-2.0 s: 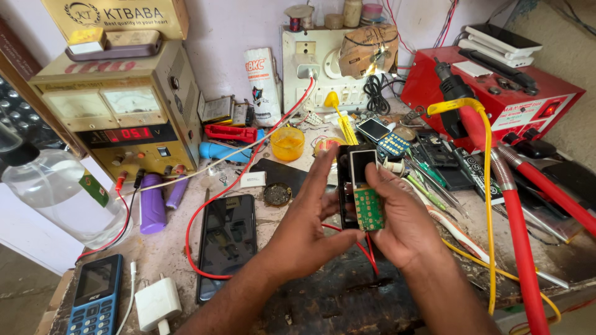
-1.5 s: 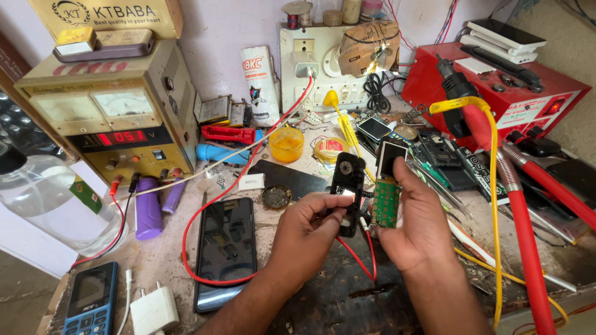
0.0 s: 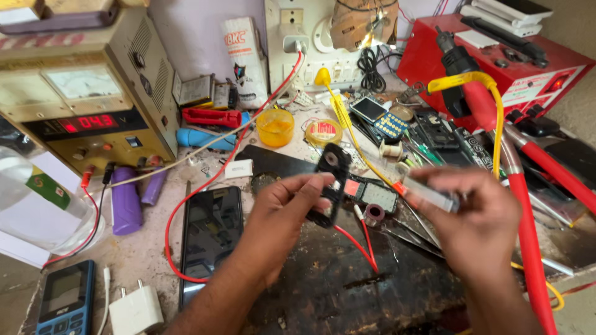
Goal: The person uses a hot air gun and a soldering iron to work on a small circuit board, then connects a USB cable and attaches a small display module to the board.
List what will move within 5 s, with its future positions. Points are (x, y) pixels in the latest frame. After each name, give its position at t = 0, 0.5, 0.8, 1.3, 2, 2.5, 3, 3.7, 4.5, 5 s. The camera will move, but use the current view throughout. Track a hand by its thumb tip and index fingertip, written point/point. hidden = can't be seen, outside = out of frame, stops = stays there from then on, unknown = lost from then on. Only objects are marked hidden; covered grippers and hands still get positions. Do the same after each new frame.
black plastic phone housing: (329, 186) (351, 189) (356, 187) (357, 189) (362, 196) (373, 192) (359, 189) (370, 197) (378, 204) (381, 204)
green circuit board with attached display: (426, 194) (369, 222) (372, 220) (369, 219) (393, 216) (398, 216) (402, 207) (380, 218) (374, 223) (375, 221)
left hand: (316, 181)/(331, 180) (321, 190)/(348, 192) (337, 209)/(352, 190) (344, 231)/(356, 190) (362, 233)/(361, 229) (358, 235)/(361, 222) (347, 238)/(351, 185) (349, 234)/(357, 190) (344, 232)/(354, 186) (348, 224)/(357, 188)
right hand: (415, 198)/(434, 185) (397, 245)/(411, 248) (393, 237)/(407, 241) (393, 238)/(404, 241) (414, 257)/(430, 246) (418, 256)/(438, 245) (434, 210)/(428, 188) (400, 236)/(407, 187) (387, 251)/(394, 205) (380, 240)/(398, 200)

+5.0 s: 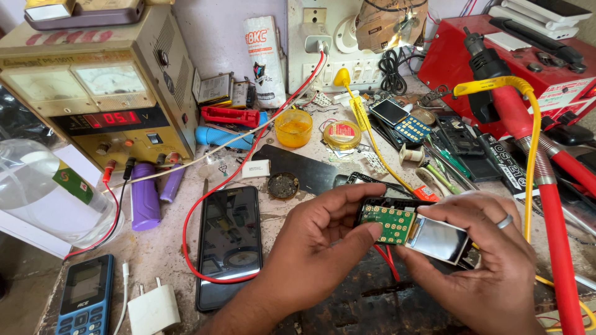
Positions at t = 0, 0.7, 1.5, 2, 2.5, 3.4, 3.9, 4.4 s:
black plastic phone housing: (410, 212) (407, 214) (395, 217) (408, 223) (391, 240) (388, 246) (387, 250) (389, 255)
green circuit board with attached display: (402, 229) (400, 228) (390, 232) (385, 238) (384, 238) (386, 237) (387, 240) (389, 245)
left hand: (375, 232)/(385, 194) (377, 238)/(387, 192) (375, 230)/(380, 200) (377, 234)/(379, 198) (370, 221)/(365, 180) (382, 233)/(380, 191) (382, 239)/(385, 201) (388, 244)/(395, 208)
right hand: (406, 249)/(428, 209) (403, 246)/(421, 211) (396, 254)/(409, 216) (400, 229)/(399, 197) (397, 230)/(385, 217) (401, 237)/(399, 226) (419, 232)/(422, 208) (416, 233)/(419, 213)

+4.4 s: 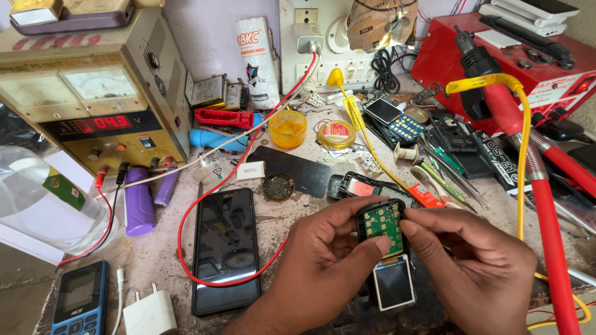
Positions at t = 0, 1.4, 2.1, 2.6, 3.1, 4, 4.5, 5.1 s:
black plastic phone housing: (386, 254) (373, 245) (383, 220) (365, 201) (358, 187) (357, 197) (338, 188) (331, 206)
green circuit board with attached display: (386, 244) (375, 236) (379, 237) (378, 200) (370, 184) (365, 201) (355, 199) (341, 225)
left hand: (384, 243)/(391, 207) (375, 233)/(381, 197) (370, 228)/(377, 205) (369, 215)/(363, 188) (311, 170)/(328, 160) (311, 174)/(336, 164) (324, 186)/(349, 164) (312, 186)/(350, 191)
right hand: (412, 231)/(415, 211) (401, 217)/(397, 203) (397, 236)/(403, 204) (399, 200)/(404, 177) (396, 186)/(395, 167) (378, 194)/(371, 185) (375, 193)/(365, 186) (357, 208)/(363, 171)

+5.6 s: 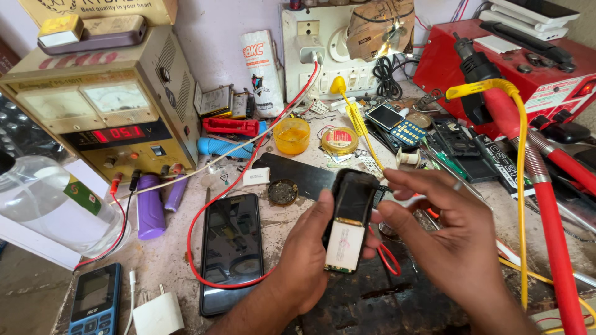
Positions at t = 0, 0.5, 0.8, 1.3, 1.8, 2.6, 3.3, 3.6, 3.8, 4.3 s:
black plastic phone housing: (350, 216) (355, 218) (361, 222) (364, 229) (361, 232) (366, 237) (365, 233) stops
green circuit board with attached display: (347, 231) (349, 243) (353, 249) (356, 257) (353, 258) (357, 263) (359, 265) (360, 264) (361, 266) (365, 266)
left hand: (321, 192)/(364, 203) (344, 203)/(371, 206) (355, 211)/(379, 208) (366, 223)/(387, 219) (363, 220)/(385, 217) (369, 227)/(388, 224) (370, 232)/(389, 215) (369, 231)/(387, 219) (368, 231)/(386, 220) (371, 232)/(385, 225)
right hand: (386, 210)/(389, 179) (395, 227)/(396, 206) (392, 220)/(389, 186) (394, 218)/(388, 203) (406, 239)/(380, 210) (392, 228)/(387, 206) (387, 215)/(388, 189) (382, 219)/(388, 194) (377, 224)/(386, 198) (379, 225)/(382, 201)

